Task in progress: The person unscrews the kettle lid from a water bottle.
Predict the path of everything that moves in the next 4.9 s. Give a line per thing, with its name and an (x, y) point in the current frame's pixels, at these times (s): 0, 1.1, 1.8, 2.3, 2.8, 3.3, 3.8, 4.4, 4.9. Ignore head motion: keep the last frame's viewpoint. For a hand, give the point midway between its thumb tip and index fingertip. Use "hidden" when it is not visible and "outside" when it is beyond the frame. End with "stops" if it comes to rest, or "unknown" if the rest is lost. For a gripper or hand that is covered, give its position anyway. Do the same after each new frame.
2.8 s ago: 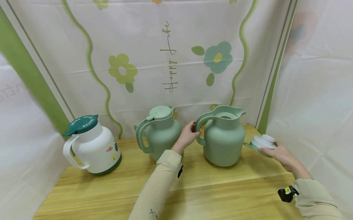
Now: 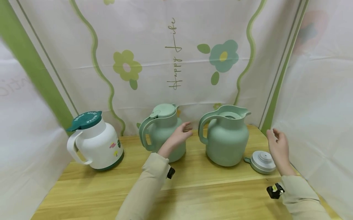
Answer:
left hand: (192, 127) (145, 124) (148, 131) stops
right hand: (275, 130) (210, 93) (183, 104) (175, 108) (170, 110) (167, 110) (166, 113) (164, 111) (163, 110)

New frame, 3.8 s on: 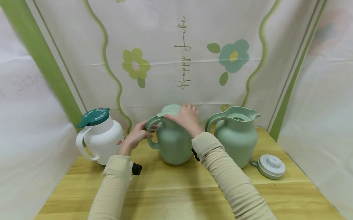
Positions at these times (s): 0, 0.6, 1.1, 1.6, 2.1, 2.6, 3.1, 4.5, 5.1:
right hand: (173, 112) (171, 111) (170, 110) (170, 110) (170, 110) (165, 111) (167, 110) (164, 112) (165, 113)

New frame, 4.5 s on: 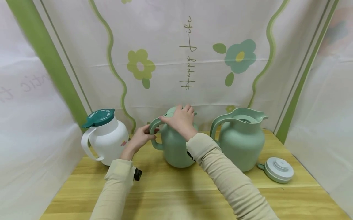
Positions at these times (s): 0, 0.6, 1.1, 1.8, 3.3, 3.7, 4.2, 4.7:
right hand: (169, 113) (170, 114) (172, 115) (175, 114) (176, 112) (172, 111) stops

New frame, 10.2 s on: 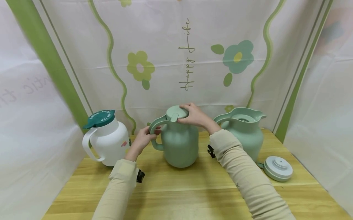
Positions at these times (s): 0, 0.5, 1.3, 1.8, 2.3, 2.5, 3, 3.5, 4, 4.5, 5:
green and white kettle lid: (176, 112) (176, 111) (174, 112) (175, 112) (175, 111) (174, 112) (175, 112) (175, 110) (180, 104) (188, 102) (194, 107)
right hand: (179, 113) (174, 109) (173, 112) (173, 111) (174, 111) (173, 111) (173, 111) (174, 109) (181, 100) (191, 99) (197, 104)

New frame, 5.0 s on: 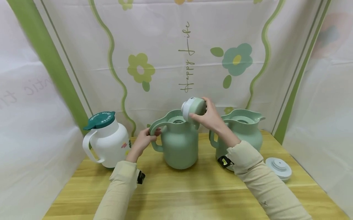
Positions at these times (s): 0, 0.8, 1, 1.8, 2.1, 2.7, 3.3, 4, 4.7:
green and white kettle lid: (194, 109) (202, 122) (202, 126) (202, 137) (202, 140) (204, 149) (204, 159) (204, 166) (206, 168)
right hand: (197, 105) (205, 121) (208, 124) (206, 135) (206, 140) (207, 149) (206, 161) (207, 168) (210, 170)

